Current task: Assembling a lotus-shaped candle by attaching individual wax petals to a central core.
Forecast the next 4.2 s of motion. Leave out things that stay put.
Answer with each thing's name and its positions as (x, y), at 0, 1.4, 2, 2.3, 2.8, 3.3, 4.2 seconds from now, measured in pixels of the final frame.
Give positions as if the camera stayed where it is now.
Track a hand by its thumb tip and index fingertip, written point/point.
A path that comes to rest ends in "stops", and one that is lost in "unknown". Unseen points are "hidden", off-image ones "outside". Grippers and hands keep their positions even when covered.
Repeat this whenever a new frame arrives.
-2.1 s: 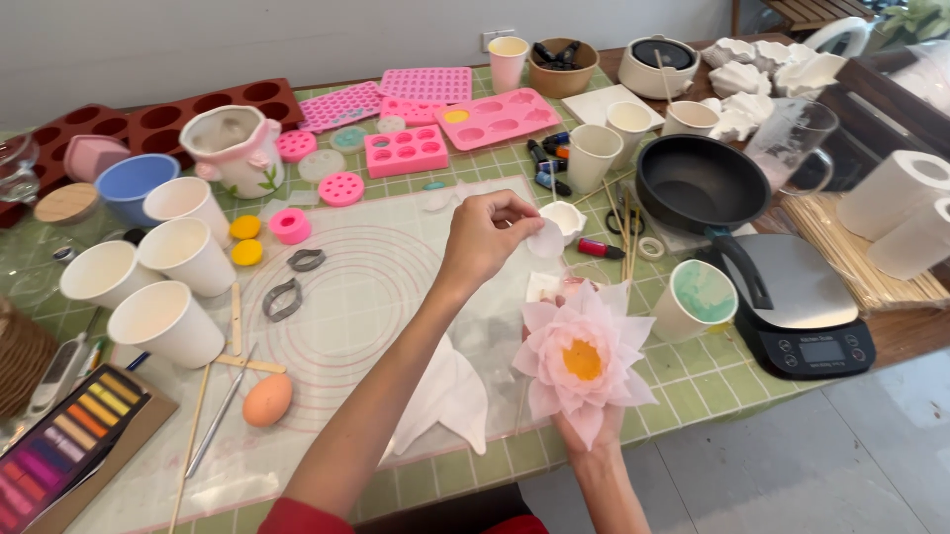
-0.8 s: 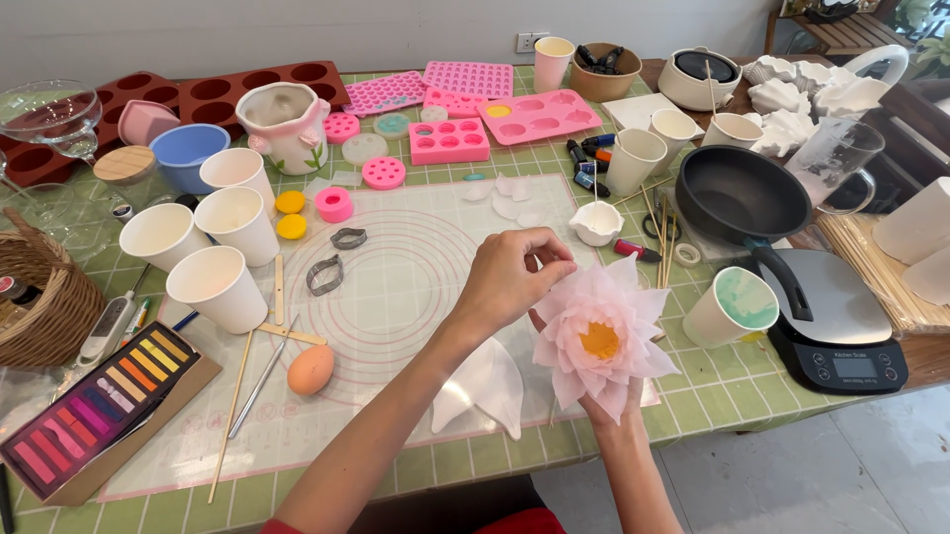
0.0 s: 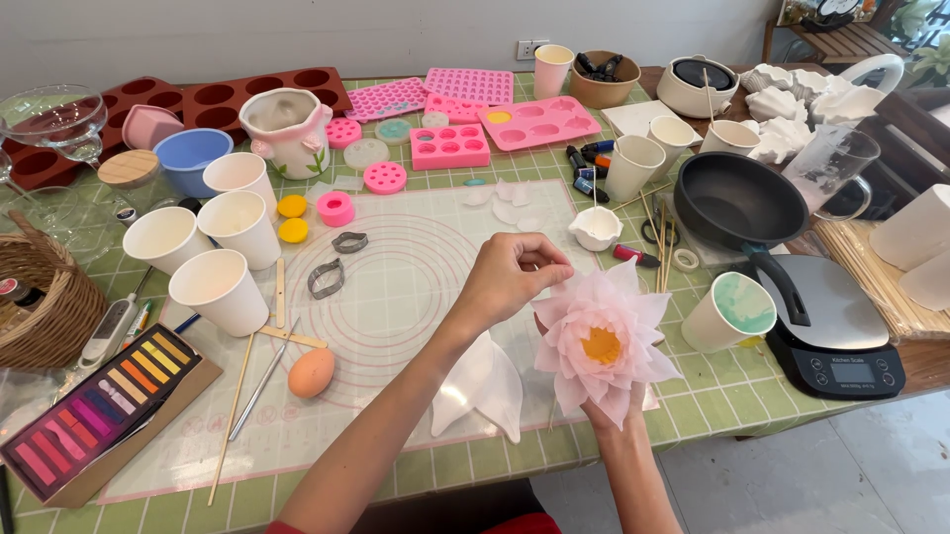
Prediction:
pink wax lotus flower with yellow center: (601, 343) (600, 343) (599, 338) (568, 301) (516, 273) (524, 284) (529, 285)
left hand: (565, 271)/(564, 269) (559, 262)/(563, 272) (555, 255)/(556, 269) (491, 231)/(506, 221) (433, 242)/(464, 221) (431, 239)/(473, 219) (440, 235)/(487, 219)
right hand: (626, 325)/(594, 305) (623, 324)/(594, 307) (619, 321)/(586, 304) (586, 284)/(559, 268) (533, 264)/(512, 252) (545, 272)/(517, 256) (545, 270)/(513, 262)

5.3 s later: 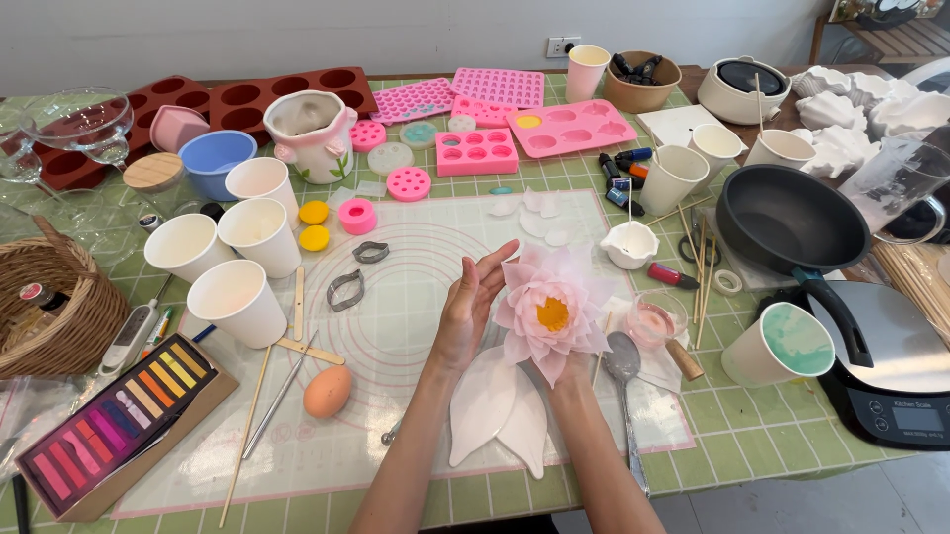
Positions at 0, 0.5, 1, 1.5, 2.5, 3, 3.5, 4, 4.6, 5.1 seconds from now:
pink wax lotus flower with yellow center: (552, 311) (553, 307) (565, 311) (589, 308) (588, 309) (527, 289) (506, 273) (515, 274) (524, 286) (556, 297)
translucent pale pink wax petal: (502, 206) (502, 206) (502, 206) (502, 206) (520, 195) (589, 213) hidden hidden hidden (526, 173)
left hand: (464, 257)/(516, 242) (465, 260)/(512, 243) (453, 254)/(494, 238) (488, 194)/(491, 190) (513, 200)/(511, 195) (583, 218)/(594, 195) (645, 297)/(649, 284) (641, 298)/(636, 297) (665, 302)/(660, 301) (509, 156)/(509, 150)
right hand: (561, 297)/(543, 286) (573, 295)/(548, 277) (583, 301)/(551, 278) (612, 300)/(588, 274) (611, 297)/(592, 278) (551, 278)/(531, 266) (545, 275)/(521, 259) (559, 277)/(536, 261) (560, 284)/(540, 270) (570, 281)/(559, 268)

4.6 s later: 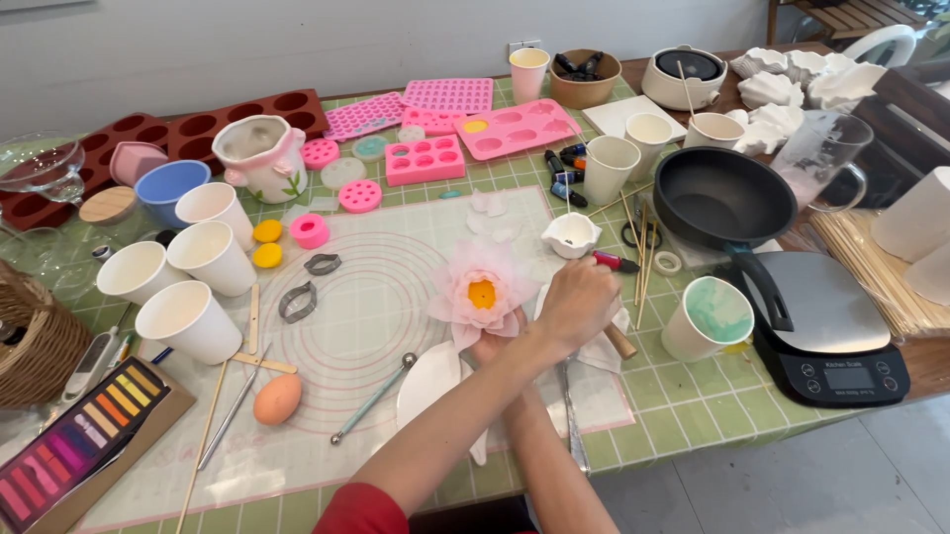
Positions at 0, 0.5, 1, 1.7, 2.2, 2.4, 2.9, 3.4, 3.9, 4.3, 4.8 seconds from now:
pink wax lotus flower with yellow center: (481, 292) (505, 302) (510, 299) stops
translucent pale pink wax petal: hidden (449, 186) (465, 250) (477, 254) stops
left hand: (611, 298)/(607, 297) (439, 169)/(439, 163) (455, 238)/(457, 233) (469, 246)/(472, 240) (475, 252)/(475, 246) (475, 253)/(476, 247) (476, 256)/(477, 251) (475, 253)/(477, 254) (474, 238)/(478, 251) (468, 245)/(475, 249) (467, 240)/(475, 251)
right hand: (516, 287)/(495, 276) (519, 285)/(505, 273) (528, 284)/(505, 270) (537, 286)/(514, 271) (537, 289)/(515, 272) (534, 290)/(512, 273) (530, 288)/(516, 282) (533, 290)/(514, 275) stops

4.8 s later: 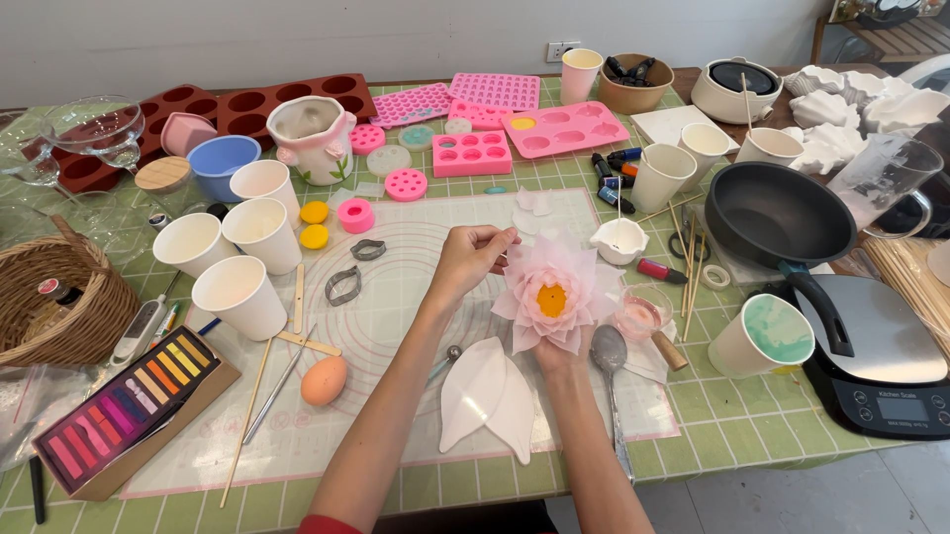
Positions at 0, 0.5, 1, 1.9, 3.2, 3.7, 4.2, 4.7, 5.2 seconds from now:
left hand: (512, 231)/(517, 243) (517, 239)/(520, 245) (517, 239)/(525, 244) (519, 240)/(526, 244) (518, 244)/(527, 249) (517, 226)/(530, 247) (524, 235)/(536, 243) (514, 228)/(527, 244) (516, 203)/(540, 219)

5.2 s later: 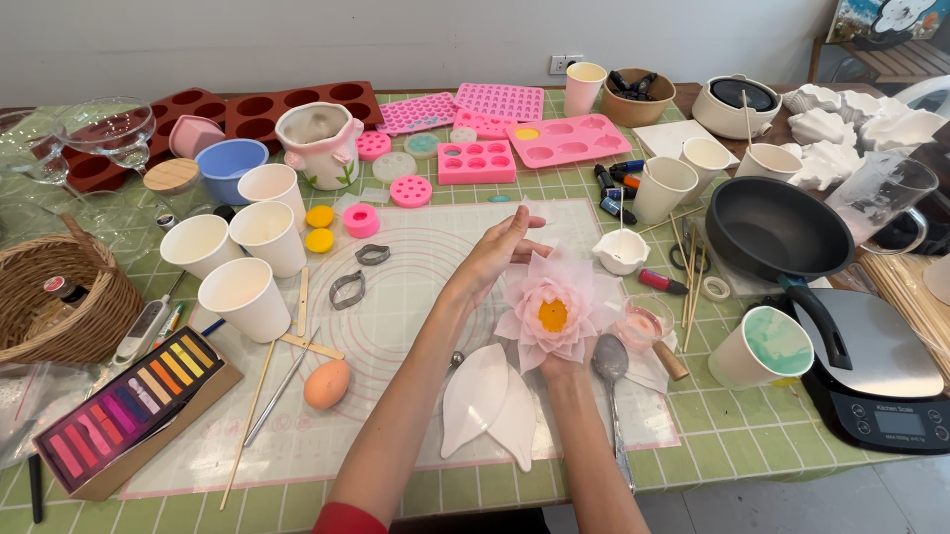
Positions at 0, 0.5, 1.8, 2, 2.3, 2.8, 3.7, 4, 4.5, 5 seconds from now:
pink wax lotus flower with yellow center: (554, 313) (553, 311) (538, 272) (543, 263) (530, 250) (533, 271) (546, 268) (548, 268) (551, 268) (556, 270)
left hand: (522, 208)/(544, 224) (527, 207)/(547, 223) (460, 262)/(479, 252) (472, 275)/(490, 273) (448, 261)/(493, 265) (429, 251)/(483, 252) (509, 291)/(509, 294) (509, 294)/(519, 297) (507, 295)/(521, 293) (501, 286)/(521, 294)
right hand: (575, 295)/(554, 282) (575, 299)/(556, 284) (559, 265)/(538, 247) (568, 261)/(548, 244) (568, 256)/(545, 233) (552, 268)/(528, 258) (573, 263)/(553, 241) (572, 267)/(554, 247) stops

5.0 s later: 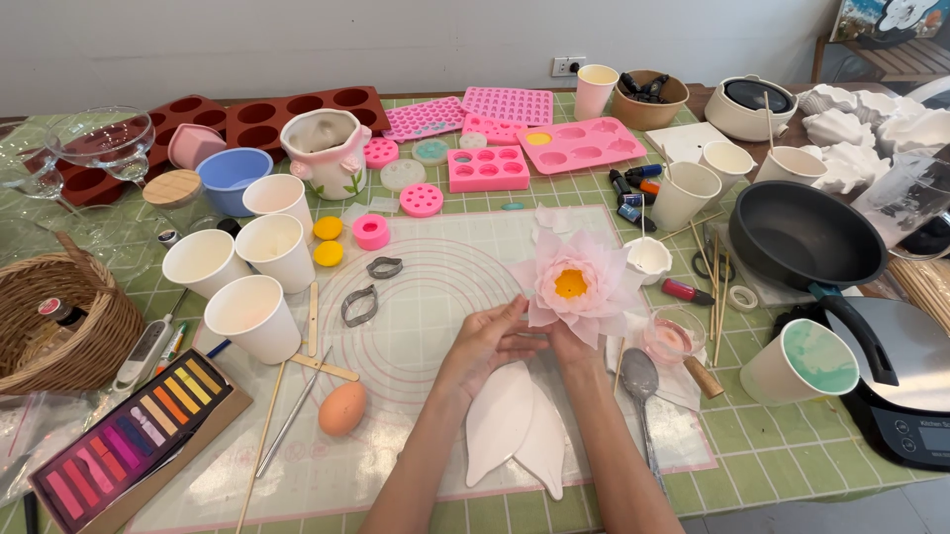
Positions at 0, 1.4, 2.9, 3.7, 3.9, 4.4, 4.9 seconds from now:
pink wax lotus flower with yellow center: (573, 282) (552, 294) (537, 261) (533, 268) (532, 268) (519, 261) (528, 268)
left hand: (520, 303)/(540, 310) (462, 275)/(487, 270) (552, 313)/(473, 268) (529, 305)/(472, 262) (526, 308)/(470, 259) (501, 290)/(483, 252) (523, 303)/(470, 251)
right hand: (588, 283)/(572, 262) (578, 283)/(553, 266) (568, 281)/(547, 258) (559, 292)/(562, 261) (552, 293)/(562, 263) (548, 291)/(558, 258) (562, 285)/(559, 265)

